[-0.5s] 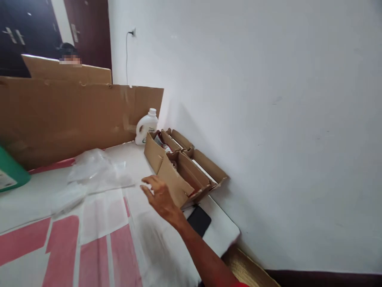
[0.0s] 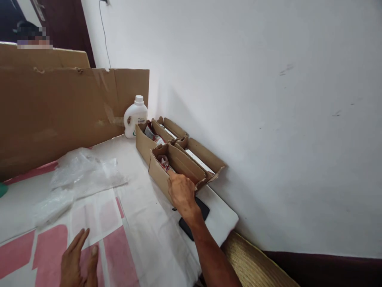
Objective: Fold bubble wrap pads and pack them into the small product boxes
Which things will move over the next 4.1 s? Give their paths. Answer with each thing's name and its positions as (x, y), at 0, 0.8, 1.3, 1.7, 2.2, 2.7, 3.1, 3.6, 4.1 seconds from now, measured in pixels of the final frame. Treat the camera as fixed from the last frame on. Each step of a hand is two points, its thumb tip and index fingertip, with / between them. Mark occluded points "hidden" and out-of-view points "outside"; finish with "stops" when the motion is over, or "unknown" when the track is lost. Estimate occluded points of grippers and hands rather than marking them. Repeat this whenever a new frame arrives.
small cardboard box with red snack packets: (176, 171) (109, 233) (111, 208) (112, 195) (109, 188) stops
clear bubble wrap sheet: (84, 177) (84, 177) (75, 182) (41, 197) (39, 200) outside (13, 255) outside (105, 286)
right hand: (172, 182)/(167, 178) (131, 266)/(123, 249) unknown

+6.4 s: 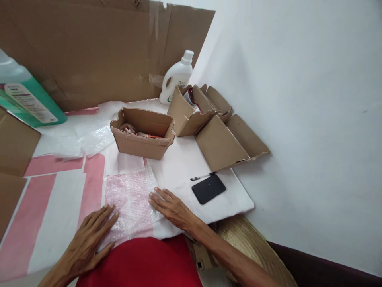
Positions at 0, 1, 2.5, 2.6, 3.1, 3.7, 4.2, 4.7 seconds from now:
clear bubble wrap sheet: (130, 205) (132, 188) (137, 186) (140, 190) (150, 194) (157, 191) (152, 187) (151, 186)
left hand: (111, 237)/(119, 214) (107, 191)/(107, 192) (127, 206)/(129, 204) (135, 216)/(136, 206) (137, 209)/(143, 204) (149, 209)/(153, 197) (146, 187)/(146, 181) (152, 198)/(155, 179)
right hand: (163, 207)/(151, 203) (152, 177)/(153, 184) (131, 203)/(129, 201) (140, 207)/(136, 205) (158, 213)/(155, 204) (165, 202)/(168, 192) (161, 189)/(162, 185) (149, 189)/(156, 170)

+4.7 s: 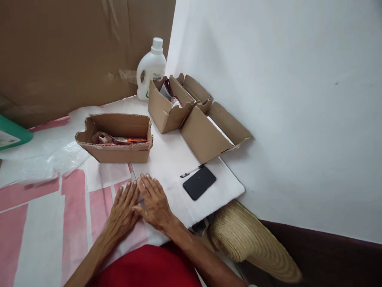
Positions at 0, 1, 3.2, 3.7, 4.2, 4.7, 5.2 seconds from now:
small cardboard box with red snack packets: (115, 138) (115, 138) (153, 180) (71, 188) outside outside outside
clear bubble wrap sheet: (137, 197) (105, 151) (151, 178) (52, 182) outside outside outside
clear bubble wrap sheet: (64, 159) (64, 159) (64, 159) (64, 159) (64, 159) (64, 159) (99, 130)
left hand: (141, 208)/(140, 188) (107, 158)/(101, 146) (98, 199)/(113, 178) unknown
right hand: (135, 200)/(140, 179) (131, 154)/(132, 151) unknown

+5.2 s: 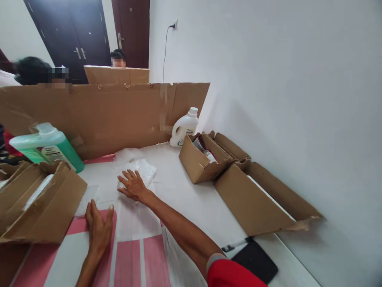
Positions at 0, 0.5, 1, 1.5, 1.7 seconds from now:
small cardboard box with red snack packets: (47, 205) (47, 205) (47, 205) (39, 197) (41, 196)
small whitish bubble wrap sheet: (88, 199) (85, 201) (82, 202) (91, 190) (113, 165)
left hand: (112, 205)/(92, 199) (100, 190)/(95, 185) (58, 204)/(37, 189) (41, 206)/(37, 216) (50, 203)/(45, 207)
right hand: (118, 189)/(117, 179) (156, 200)/(151, 198) (77, 217)/(85, 189) (91, 196)/(92, 190) (114, 170)/(115, 167)

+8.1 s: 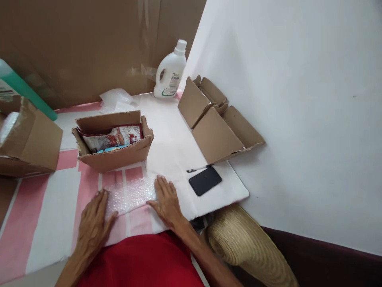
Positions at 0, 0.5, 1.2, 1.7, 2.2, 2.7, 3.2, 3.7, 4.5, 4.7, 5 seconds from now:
clear bubble wrap sheet: (131, 195) (129, 192) (127, 214) (131, 202) (131, 201) (131, 207) (130, 195) (136, 194) (139, 190) (147, 193) (155, 192)
left hand: (116, 210)/(110, 190) (106, 192)/(108, 190) (119, 236)/(122, 212) (128, 214)/(116, 190) (115, 233)/(118, 216) (109, 228)/(112, 223) (111, 198)/(110, 197) (133, 212)/(132, 192) (125, 215)/(130, 213) (141, 224)/(143, 214) (142, 212)/(145, 210)
right hand: (147, 198)/(152, 178) (150, 179)/(147, 181) (128, 230)/(127, 205) (138, 191)/(144, 171) (149, 225)/(147, 206) (155, 210)/(152, 211) (145, 179)/(147, 183) (132, 213)/(134, 188) (138, 211)/(136, 200) (147, 215)/(142, 214) (164, 213)/(158, 212)

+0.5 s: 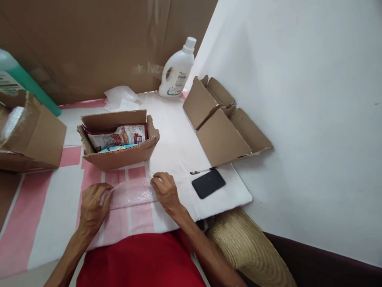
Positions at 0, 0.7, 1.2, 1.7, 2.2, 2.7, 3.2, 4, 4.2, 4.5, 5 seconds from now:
clear bubble wrap sheet: (131, 193) (129, 214) (133, 202) (133, 201) (133, 207) (133, 196) (138, 194) (142, 190) (150, 194) (158, 193) (162, 191)
left hand: (109, 192)/(111, 190) (121, 236)/(124, 213) (130, 214)/(119, 190) (117, 233)/(120, 217) (111, 229)/(114, 223) (113, 198)/(112, 197) (135, 213)/(135, 192) (127, 215)/(133, 214) (143, 226)/(146, 215) (145, 213)/(147, 211) (157, 202)/(157, 188)
right hand: (154, 180)/(150, 182) (131, 231)/(130, 206) (140, 192)/(146, 171) (151, 226)/(150, 207) (157, 212)/(154, 213) (148, 179)/(149, 183) (134, 214)/(137, 189) (140, 212)/(139, 200) (149, 216)/(144, 216) (166, 215)/(161, 214) (170, 204)/(170, 196)

